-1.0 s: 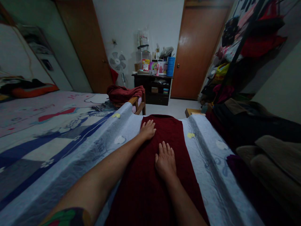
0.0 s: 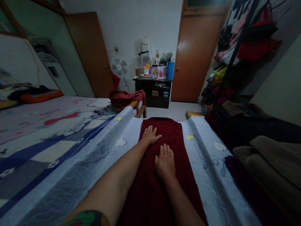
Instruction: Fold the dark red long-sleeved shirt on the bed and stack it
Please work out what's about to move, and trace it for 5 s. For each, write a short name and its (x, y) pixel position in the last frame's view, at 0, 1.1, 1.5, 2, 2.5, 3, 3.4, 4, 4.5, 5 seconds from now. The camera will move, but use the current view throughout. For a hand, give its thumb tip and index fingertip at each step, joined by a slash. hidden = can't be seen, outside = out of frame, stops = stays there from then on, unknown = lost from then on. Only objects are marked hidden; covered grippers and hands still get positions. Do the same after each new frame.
left hand: (162, 135)/(156, 129) (154, 150)/(154, 142) (153, 186)/(150, 168) (155, 191)/(150, 168) (150, 187)/(150, 169) (149, 187)/(150, 170) (150, 220)/(155, 199) outside/(151, 205) outside/(153, 224) outside
right hand: (157, 156)/(162, 146) (158, 156)/(163, 147) (159, 156)/(163, 147) (161, 164)/(163, 153) (161, 197)/(162, 177) outside/(158, 209) outside/(161, 210) outside/(152, 225) outside outside

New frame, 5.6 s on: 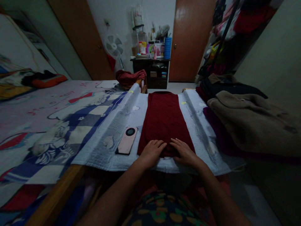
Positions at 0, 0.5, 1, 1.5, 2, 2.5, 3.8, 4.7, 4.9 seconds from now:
dark red long-sleeved shirt: (164, 119) (164, 119) (164, 120) (164, 119) (164, 120) (164, 120) (164, 126) (166, 113) (165, 114)
left hand: (159, 155)/(168, 145) (159, 152)/(166, 143) (161, 153)/(167, 143) (159, 151)/(166, 141) (164, 149)/(168, 143) (164, 147)/(168, 143) (164, 158)/(170, 157) (162, 104)/(168, 104) (162, 103)/(166, 102)
right hand: (177, 157)/(169, 144) (176, 155)/(170, 143) (174, 152)/(170, 146) (187, 154)/(177, 142) (185, 152)/(177, 143) (187, 151)/(178, 144) (196, 163)/(183, 157) (186, 101)/(185, 98) (183, 105)/(180, 102)

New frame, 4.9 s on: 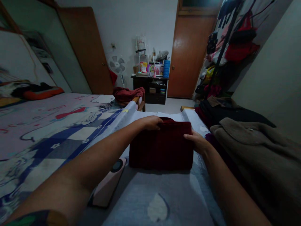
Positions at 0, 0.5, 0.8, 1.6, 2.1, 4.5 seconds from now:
dark red long-sleeved shirt: (162, 144) (163, 141) (163, 135) stops
left hand: (158, 130)/(163, 128) (159, 124)/(163, 123) (160, 117)/(163, 116) (159, 116)/(160, 109) (159, 119)/(158, 115) (152, 123)/(149, 122)
right hand: (183, 136)/(179, 130) (178, 130)/(177, 126) (176, 120)/(176, 118) (175, 121)/(175, 119) (166, 118)/(166, 114) unknown

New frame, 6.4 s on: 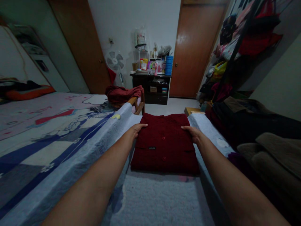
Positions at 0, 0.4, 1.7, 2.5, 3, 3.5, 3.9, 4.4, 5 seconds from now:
dark red long-sleeved shirt: (165, 143) (166, 122) (170, 198) (168, 220) (167, 220) (168, 214) (170, 216) (168, 202) (167, 203)
left hand: (149, 126)/(150, 126) (147, 111)/(147, 105) outside/(132, 205) outside outside outside outside/(123, 223) outside/(124, 203) (167, 213)/(163, 188)
right hand: (180, 129)/(179, 129) (185, 114)/(183, 111) unknown

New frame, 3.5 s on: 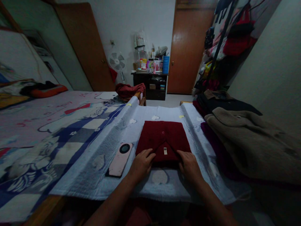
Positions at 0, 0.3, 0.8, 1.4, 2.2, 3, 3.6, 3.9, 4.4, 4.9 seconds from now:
left hand: (154, 164)/(156, 156) (144, 149)/(143, 144) (142, 151)/(141, 144) (163, 145)/(161, 137) (160, 128)/(161, 121) (162, 132)/(160, 125) (162, 132)/(160, 124) unknown
right hand: (180, 163)/(175, 151) (187, 149)/(187, 145) unknown

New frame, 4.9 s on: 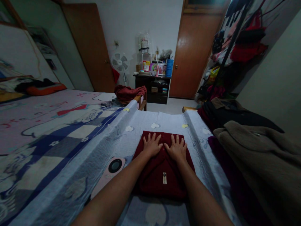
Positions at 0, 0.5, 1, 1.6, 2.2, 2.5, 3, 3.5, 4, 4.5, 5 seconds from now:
left hand: (162, 144)/(160, 135) (159, 140)/(156, 133) (153, 144)/(151, 136) (150, 158)/(148, 148) (138, 172)/(133, 160) (137, 178)/(134, 168) (140, 194)/(138, 189) (150, 199)/(142, 195) (154, 209)/(147, 195) (155, 210)/(149, 193) (165, 191)/(163, 184)
right hand: (165, 144)/(173, 135) (165, 144)/(173, 135) (166, 144)/(173, 136) (169, 153)/(171, 144) (186, 161)/(188, 153) (185, 167)/(188, 156) (170, 198)/(164, 177) (172, 190)/(166, 177) (167, 194)/(166, 178) (166, 189)/(163, 179) (167, 186)/(163, 177)

